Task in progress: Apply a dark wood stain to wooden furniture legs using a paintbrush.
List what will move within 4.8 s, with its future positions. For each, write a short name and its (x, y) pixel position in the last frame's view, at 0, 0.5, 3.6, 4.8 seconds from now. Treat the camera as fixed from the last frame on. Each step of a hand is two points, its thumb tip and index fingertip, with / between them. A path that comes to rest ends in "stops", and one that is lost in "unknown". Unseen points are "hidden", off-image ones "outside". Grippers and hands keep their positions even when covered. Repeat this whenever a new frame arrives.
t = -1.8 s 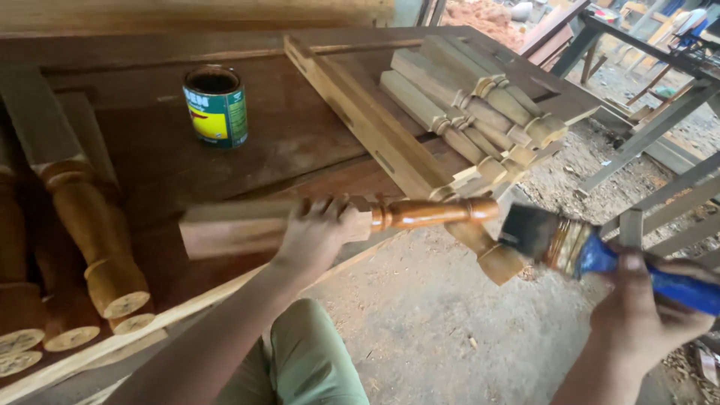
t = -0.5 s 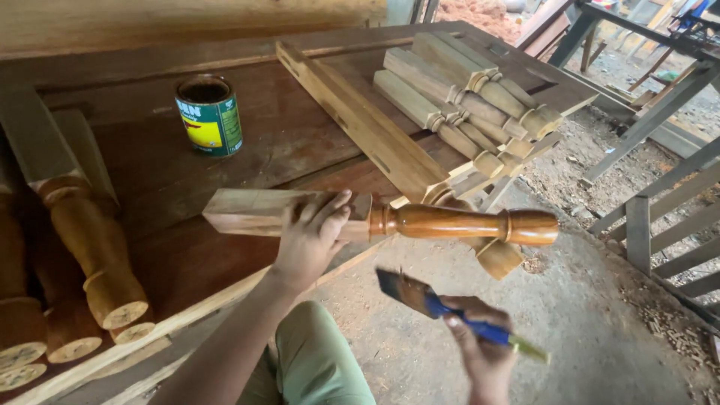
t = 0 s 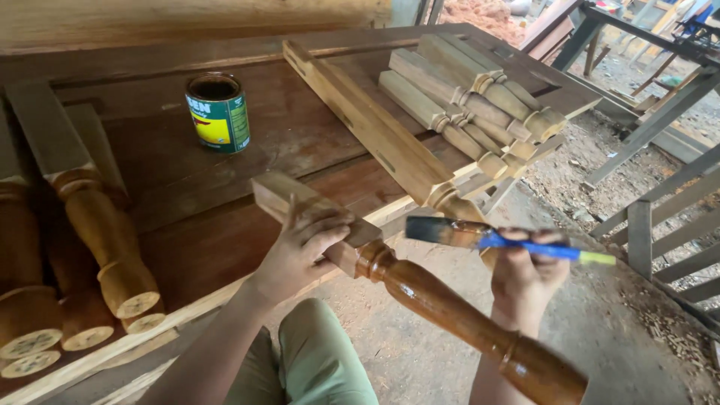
blue-handled paintbrush: (495, 240) (491, 228) hidden (532, 161)
larger turned wooden leg: (380, 263) (378, 261) outside hidden
left hand: (341, 265)/(345, 232) (339, 260)/(345, 231) (49, 149)/(76, 130) (351, 230)/(332, 178)
right hand: (515, 246)/(533, 235) (501, 229)/(518, 219) unknown

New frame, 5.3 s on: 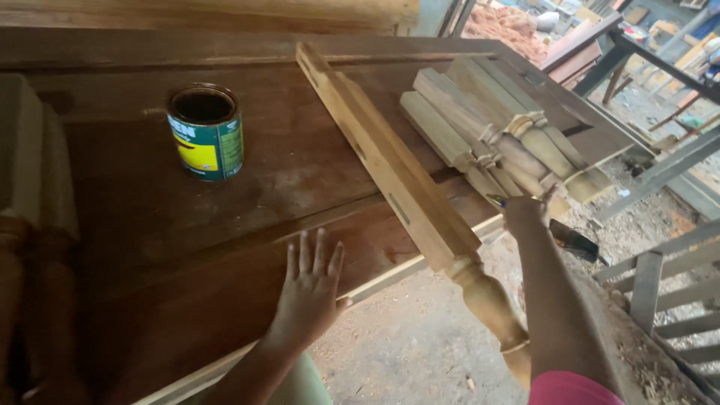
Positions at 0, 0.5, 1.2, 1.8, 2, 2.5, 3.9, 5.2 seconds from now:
blue-handled paintbrush: (544, 225) (536, 179) (456, 170) (471, 304) (467, 348) (454, 380) (240, 64) (208, 74)
slim turned wooden leg: hidden hidden (427, 158) (447, 186) (426, 205) (374, 249) (352, 248) (346, 248)
left hand: (350, 301)/(338, 243) (351, 300)/(339, 241) (352, 270)/(348, 239) (368, 299)/(346, 252) (368, 297)/(340, 250) (369, 302)/(347, 248) (377, 305)/(363, 257) (378, 307)/(364, 255)
right hand: (513, 220)/(516, 214) (489, 188)/(490, 145) (430, 201)/(462, 190) (455, 262)/(460, 268) (446, 311)/(464, 322) (418, 363)/(443, 369) (238, 37)/(246, 30) (192, 55)/(200, 48)

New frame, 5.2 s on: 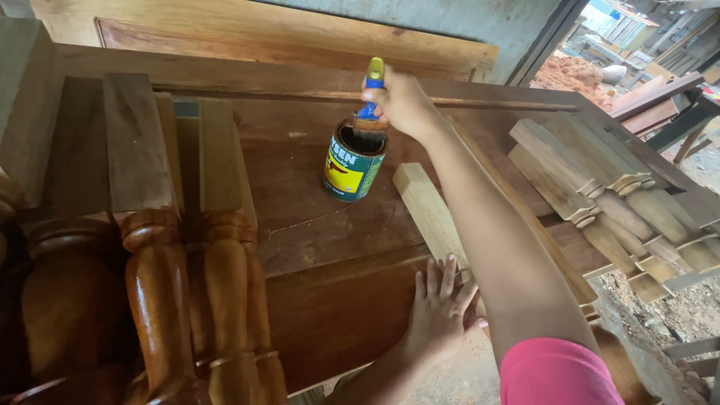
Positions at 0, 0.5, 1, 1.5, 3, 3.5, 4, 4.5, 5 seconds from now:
blue-handled paintbrush: (370, 107) (357, 118) (373, 107) (385, 92) (387, 107) (519, 116) (623, 359) outside outside
slim turned wooden leg: (459, 264) (463, 269) (465, 273) (462, 268) (448, 253) (472, 278) (457, 303) (445, 288) (437, 303)
left hand: (488, 322)/(478, 273) (489, 323)/(479, 273) (488, 323)/(479, 273) (489, 322)/(478, 274) (487, 318)/(474, 271) (478, 306)/(479, 270) (478, 280)/(472, 248) (467, 272)/(438, 249) (447, 299)/(429, 273)
right hand: (364, 92)/(368, 87) (345, 114)/(353, 89) (365, 104)/(368, 76) (382, 71)/(389, 70) (380, 107)/(387, 104) (577, 127)/(558, 129) (717, 389)/(685, 377) outside outside

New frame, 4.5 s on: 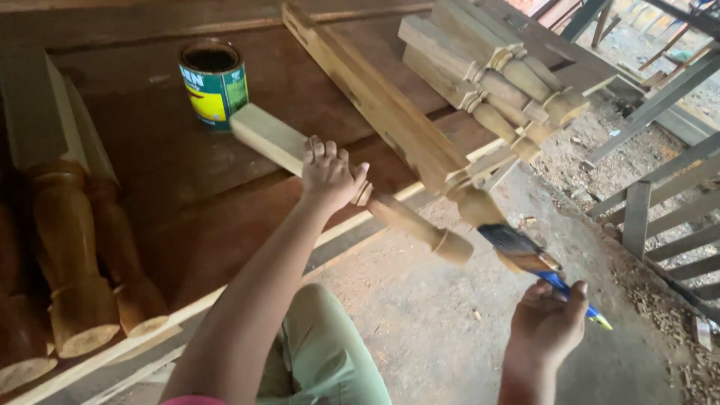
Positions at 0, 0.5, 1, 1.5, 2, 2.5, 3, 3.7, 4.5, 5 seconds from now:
blue-handled paintbrush: (542, 270) (458, 250) (476, 256) (458, 246) (445, 243) (470, 226) (515, 238) (471, 233) (476, 238) (435, 254)
slim turned wooden leg: (351, 188) (340, 200) (342, 200) (342, 209) (341, 220) (341, 222) (342, 221) (346, 217) (345, 197) (346, 195)
left hand: (365, 167)/(339, 155) (344, 192)/(330, 176) (344, 222)/(322, 181) (330, 231)/(324, 190) (327, 242)/(323, 208) (327, 238)/(321, 210) (324, 239)/(323, 208) (328, 239)/(323, 202) (336, 222)/(320, 180) (341, 220)/(323, 167)
right hand: (587, 289)/(570, 286) (485, 266)/(498, 261) (490, 273)/(508, 272) (476, 262)/(496, 257) (464, 250)/(483, 243) (495, 226)/(513, 216) (526, 233)/(542, 230) (491, 235)/(507, 228) (491, 251)/(511, 246) (448, 275)/(466, 272)

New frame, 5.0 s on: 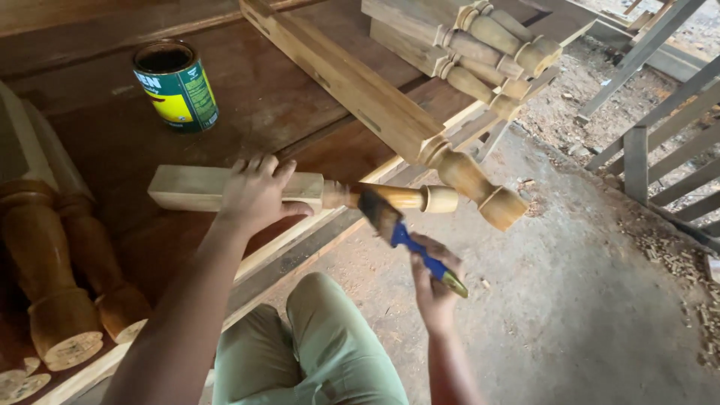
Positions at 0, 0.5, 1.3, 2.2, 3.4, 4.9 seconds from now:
blue-handled paintbrush: (407, 240) (412, 257) (426, 244) (373, 269) (382, 254) (515, 244)
slim turned wooden leg: (313, 192) (310, 199) (308, 196) (311, 199) (312, 193) (312, 209)
left hand: (311, 218)/(286, 167) (311, 200)/(279, 188) (311, 196)/(280, 182) (319, 225)/(287, 195) (319, 203)/(285, 189) (317, 231)/(287, 191)
right hand: (422, 258)/(439, 253) (428, 274)/(447, 271) (429, 262)/(444, 261) (373, 274)/(381, 269) (383, 267)/(389, 266) (520, 246)/(540, 242)

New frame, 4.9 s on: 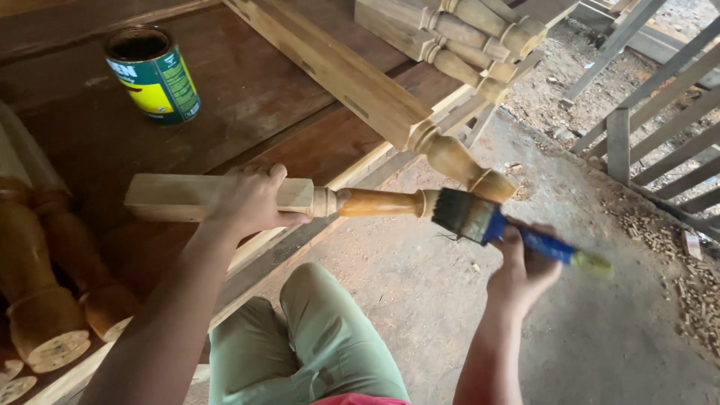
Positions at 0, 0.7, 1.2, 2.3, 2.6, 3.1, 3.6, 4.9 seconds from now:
blue-handled paintbrush: (509, 230) (514, 211) (520, 193) (543, 232) (498, 240) (477, 257) (475, 244) (529, 267)
left hand: (307, 222)/(275, 182) (303, 228)/(271, 190) (300, 229)/(276, 186) (301, 232)/(273, 187) (303, 228)/(273, 188) (306, 213)/(280, 180) (305, 205)/(278, 175) (307, 198)/(274, 181)
right hand: (513, 231)/(533, 227) (519, 206)/(548, 198) (521, 187)/(551, 174) (550, 227)/(576, 225) (503, 236)/(527, 232) (478, 259)/(498, 259) (481, 256)/(499, 258) (542, 268)/(558, 274)

